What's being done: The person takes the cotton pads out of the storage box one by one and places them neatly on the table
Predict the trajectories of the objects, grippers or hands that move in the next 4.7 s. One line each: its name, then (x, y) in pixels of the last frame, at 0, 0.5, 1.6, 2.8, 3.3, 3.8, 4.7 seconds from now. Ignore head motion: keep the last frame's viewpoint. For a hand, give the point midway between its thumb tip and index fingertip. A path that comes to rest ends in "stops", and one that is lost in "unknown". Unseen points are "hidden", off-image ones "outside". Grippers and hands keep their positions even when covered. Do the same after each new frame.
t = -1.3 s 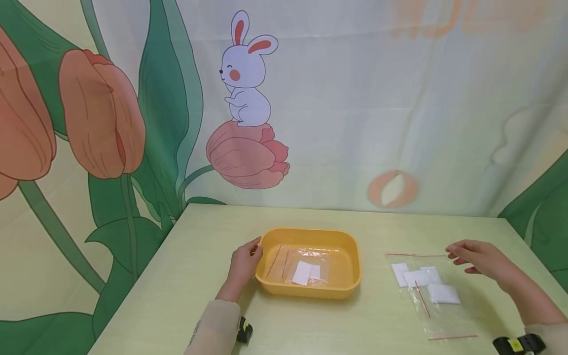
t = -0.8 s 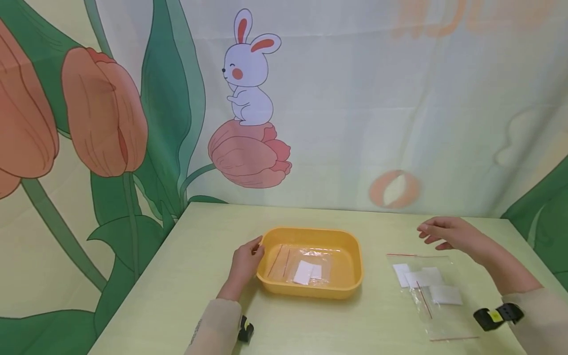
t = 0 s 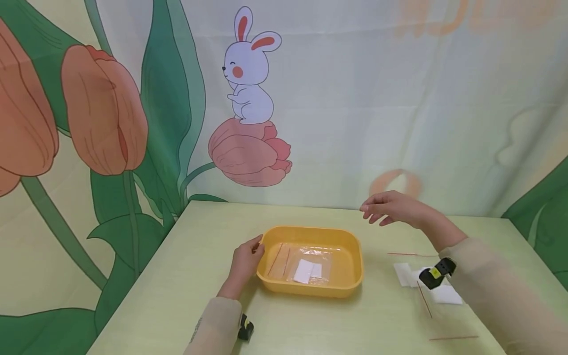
clear zip bag with white cotton pad: (300, 268) (300, 268) (300, 268) (301, 269) (299, 267) (299, 267) (306, 258)
right hand: (347, 208) (321, 212) (300, 230) (302, 244) (300, 247) (298, 245) (300, 231)

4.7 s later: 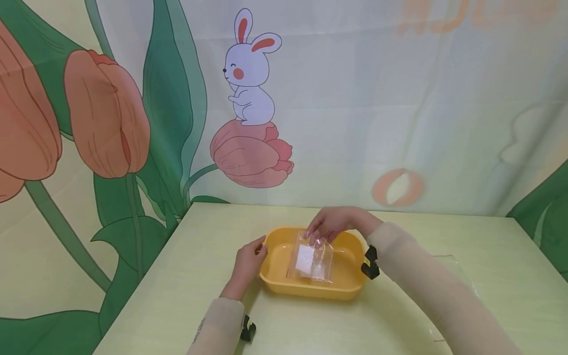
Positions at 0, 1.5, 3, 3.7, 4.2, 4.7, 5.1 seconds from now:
clear zip bag with white cotton pad: (308, 259) (340, 234) (411, 259) (424, 275) (445, 290) (446, 291) (441, 290)
right hand: (302, 232) (339, 212) (406, 239) (422, 255) (436, 266) (436, 269) (432, 266)

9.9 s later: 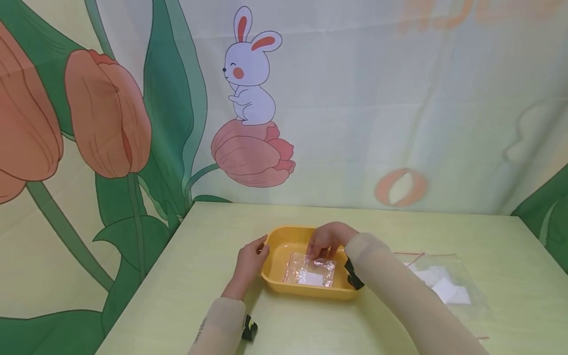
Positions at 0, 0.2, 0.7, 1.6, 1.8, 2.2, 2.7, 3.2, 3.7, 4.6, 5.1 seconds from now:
clear zip bag with white cotton pad: (311, 273) (309, 274) (308, 273) (306, 261) (305, 259) (309, 253) (319, 245) (339, 249) (368, 259) (411, 282) (419, 294)
right hand: (301, 251) (300, 252) (299, 250) (299, 238) (299, 236) (304, 230) (315, 225) (335, 229) (361, 240) (402, 262) (407, 271)

